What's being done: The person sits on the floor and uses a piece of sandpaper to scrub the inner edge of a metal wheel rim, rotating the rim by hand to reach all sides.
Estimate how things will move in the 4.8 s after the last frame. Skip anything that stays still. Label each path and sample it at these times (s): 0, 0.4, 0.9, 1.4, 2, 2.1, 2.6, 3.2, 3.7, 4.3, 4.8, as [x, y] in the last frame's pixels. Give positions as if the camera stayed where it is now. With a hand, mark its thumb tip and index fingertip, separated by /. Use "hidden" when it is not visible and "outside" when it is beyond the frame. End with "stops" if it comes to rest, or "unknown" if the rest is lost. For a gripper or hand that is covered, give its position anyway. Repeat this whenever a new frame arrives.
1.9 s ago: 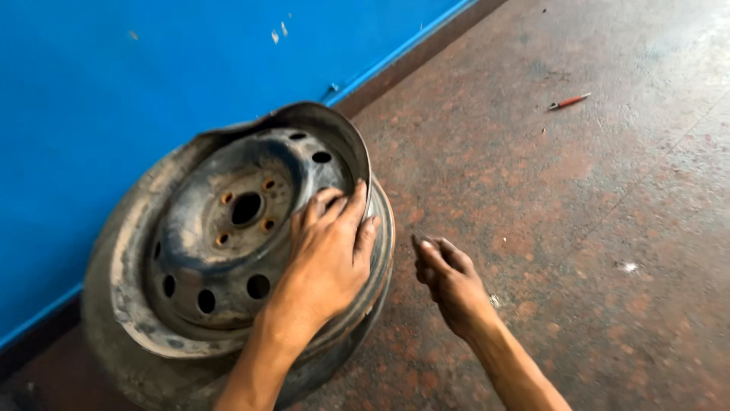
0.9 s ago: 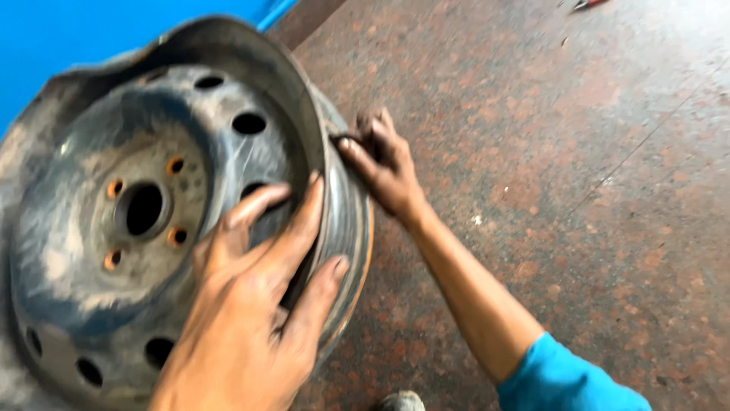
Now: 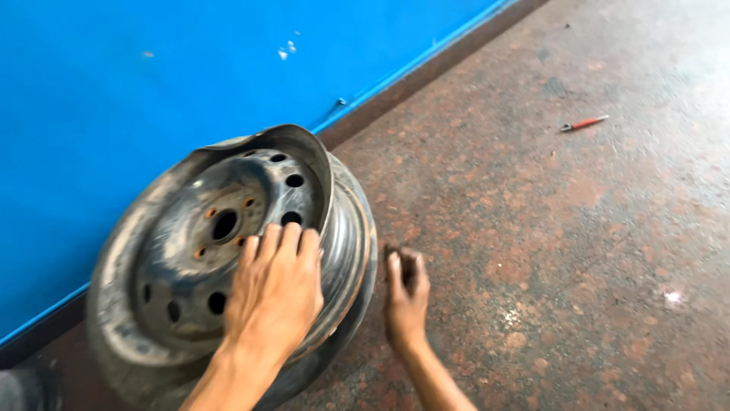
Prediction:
black steel wheel rim: [232, 251] [243, 245] [240, 225] [263, 253] [425, 361] outside [506, 332] [513, 302] [516, 291] [516, 288] [514, 284]
small dark sandpaper piece: [394, 252] [375, 273] [377, 244] [434, 266] [650, 350] [628, 312] [579, 225] [631, 212] [568, 319] [583, 262] [596, 248]
left hand: [314, 262]/[308, 250] [335, 244]/[324, 233] [347, 230]/[337, 229] [336, 236]/[316, 243] outside outside [460, 281]/[452, 308] [479, 257]/[465, 244] [476, 247]/[462, 229] [476, 249]/[463, 230] [472, 253]/[461, 234]
right hand: [393, 259]/[387, 261] [370, 273]/[372, 277] [369, 244]/[378, 250] [389, 220]/[364, 227] [660, 387]/[630, 340] outside/[724, 370] [578, 238]/[571, 258] [642, 219]/[634, 212] [574, 332]/[579, 317] [582, 263]/[596, 277] [588, 256]/[605, 271]

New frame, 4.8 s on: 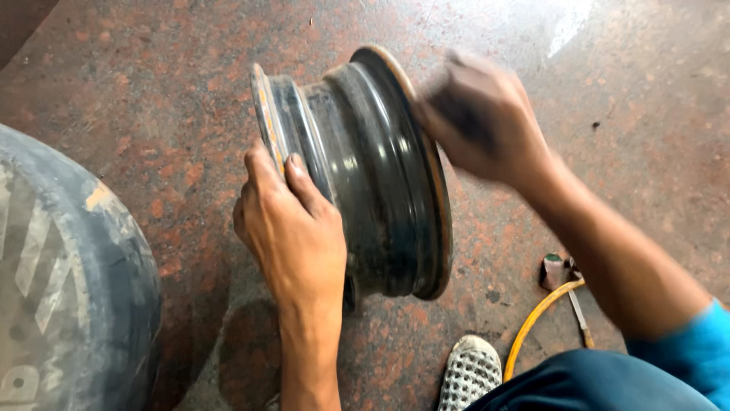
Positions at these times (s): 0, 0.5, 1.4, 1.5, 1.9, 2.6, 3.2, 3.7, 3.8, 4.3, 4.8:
black steel wheel rim: [359, 177] [362, 169] [354, 174] [350, 167] [349, 172] [346, 196] [353, 184] [351, 185] [350, 181] [353, 188] [354, 159]
small dark sandpaper piece: [423, 100] [427, 129] [423, 110] [434, 151] [412, 166] [401, 132] [393, 81] [418, 153] [410, 111] [376, 58] [410, 137]
left hand: [296, 158]/[271, 137] [296, 158]/[263, 135] [290, 154]/[268, 138] [290, 152]/[269, 134] [289, 150]/[274, 137] [356, 159]/[315, 106] [405, 236]/[337, 117] [401, 242]/[341, 116] [402, 243]/[343, 118] [396, 237]/[344, 113] [357, 107]/[342, 69]
right hand: [418, 113]/[437, 123] [423, 128]/[430, 123] [427, 125]/[433, 122] [436, 154]/[438, 148] [414, 168]/[417, 164] [404, 156]/[414, 148] [397, 98]/[417, 100] [414, 151]/[427, 149] [399, 112]/[419, 115] [376, 65]/[380, 68] [416, 149]/[421, 138]

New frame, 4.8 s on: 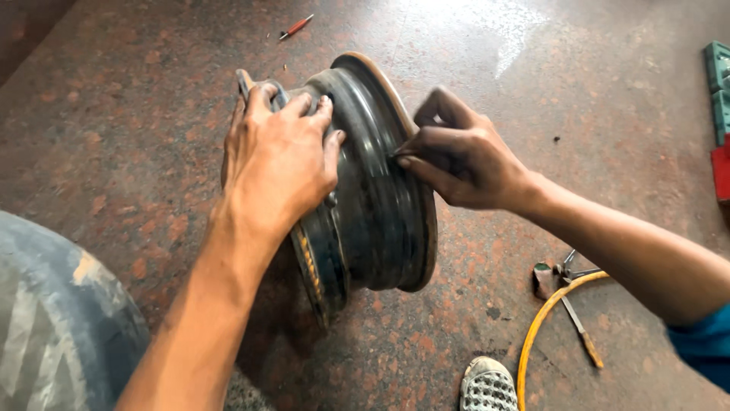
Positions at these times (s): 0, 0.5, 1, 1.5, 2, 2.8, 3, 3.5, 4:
black steel wheel rim: [348, 183] [345, 179] [347, 183] [357, 212] [348, 181] [350, 169] [352, 153] [334, 144] [332, 150]
small dark sandpaper piece: [398, 156] [374, 92] [353, 58] [393, 109] [395, 130] [401, 202] [406, 172] [377, 105] [367, 87]
left hand: [347, 135]/[328, 102] [325, 152]/[332, 109] [322, 163]/[333, 113] [333, 158]/[345, 120] [299, 191]/[253, 150] [305, 181]/[267, 144] [307, 153]/[265, 114] [303, 159]/[259, 121] [300, 153]/[254, 100]
right hand: [405, 167]/[409, 156] [370, 101]/[388, 102] [358, 66]/[373, 73] [387, 116]/[399, 118] [401, 141]/[399, 134] [395, 225]/[408, 185] [400, 203]/[416, 162] [378, 136]/[387, 99] [373, 118]/[376, 97]

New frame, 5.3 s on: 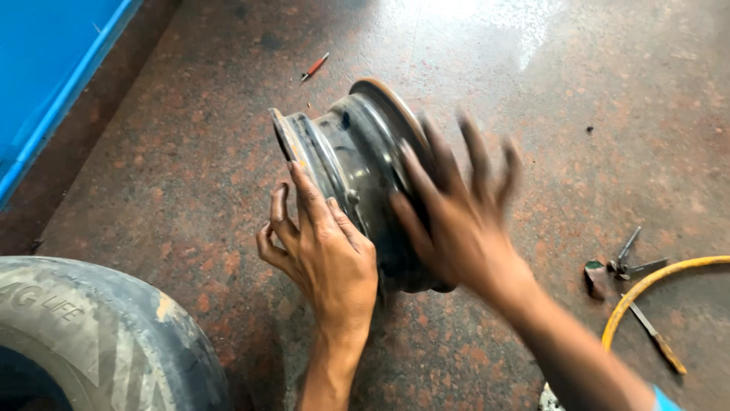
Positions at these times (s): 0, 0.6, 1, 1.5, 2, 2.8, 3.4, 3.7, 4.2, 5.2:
black steel wheel rim: [363, 188] [359, 189] [356, 193] [337, 196] [341, 200] [356, 179] [369, 215] [361, 199] stops
small dark sandpaper piece: [403, 160] [376, 130] [385, 136] [392, 177] [382, 158] [416, 176] [417, 179] [420, 186] [385, 137] [397, 140]
left hand: [337, 202]/[290, 162] [343, 254]/[342, 274] [327, 215]/[276, 194] [282, 161]/[245, 121] [284, 165]/[236, 122] [307, 190]/[262, 145] [331, 178]/[295, 135] [319, 187]/[293, 144] [324, 201]/[296, 152] [330, 217]/[305, 160]
right hand: [396, 202]/[410, 152] [360, 165]/[382, 117] [372, 192]/[400, 146] [374, 225]/[399, 171] [385, 200]/[389, 150] [438, 196]/[417, 160] [444, 195]/[422, 172] [428, 202]/[411, 181] [401, 157]/[390, 147] [398, 157]/[393, 145]

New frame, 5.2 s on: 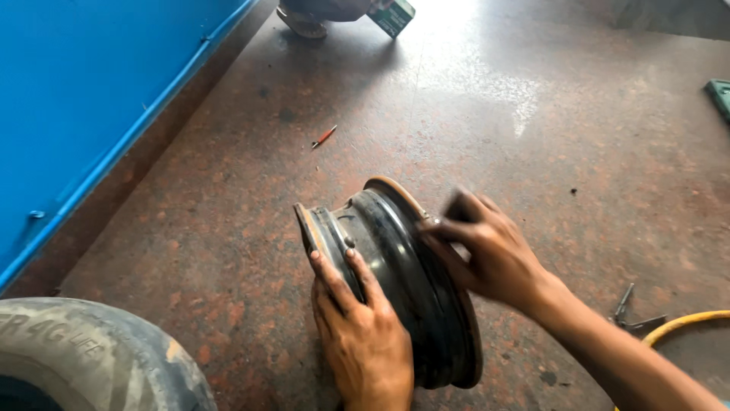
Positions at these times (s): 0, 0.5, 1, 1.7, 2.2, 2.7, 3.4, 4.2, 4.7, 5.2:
black steel wheel rim: [394, 285] [390, 285] [391, 281] [394, 289] [388, 282] [389, 287] [397, 279] [390, 293] [450, 376] [478, 389]
small dark sandpaper piece: [424, 228] [400, 208] [451, 284] [443, 266] [461, 313] [424, 237] [453, 206] [468, 267] [533, 315] outside
left hand: [366, 298]/[346, 247] [369, 312]/[348, 253] [369, 296]/[344, 244] [368, 275]/[342, 240] [367, 271]/[342, 237] [360, 277]/[337, 243] [374, 271]/[325, 231] [366, 328]/[272, 301] [427, 388]/[358, 391] outside
right hand: [425, 244]/[420, 232] [411, 222]/[407, 211] [451, 293]/[441, 282] [450, 289]/[439, 276] [463, 326]/[455, 311] [432, 251]/[423, 239] [467, 216]/[450, 204] [472, 270]/[471, 267] [538, 320]/[535, 305] outside

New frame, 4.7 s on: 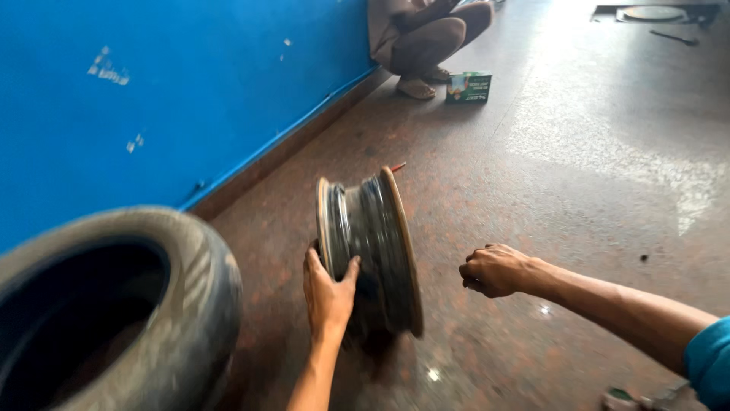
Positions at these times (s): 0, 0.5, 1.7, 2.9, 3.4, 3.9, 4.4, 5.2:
black steel wheel rim: [370, 257] [388, 279] [340, 213] [357, 251] [368, 234] [379, 236] [373, 233] [373, 224]
small dark sandpaper piece: [465, 281] [466, 335] [505, 330] [424, 260] [425, 264] [412, 224] [391, 203] [396, 196]
left hand: [352, 252]/[320, 244] [369, 317]/[341, 298] [383, 228]/[331, 206] [334, 259]/[298, 241] [339, 257]/[321, 232] [353, 268]/[340, 252] [346, 232]/[327, 220] [346, 233]/[322, 215]
right hand: [465, 283]/[471, 277] [474, 363]/[476, 348] [502, 334]/[501, 329] [438, 265]/[427, 263] [432, 269]/[429, 266] [416, 232]/[411, 224] [395, 210]/[389, 203] [393, 202]/[397, 203]

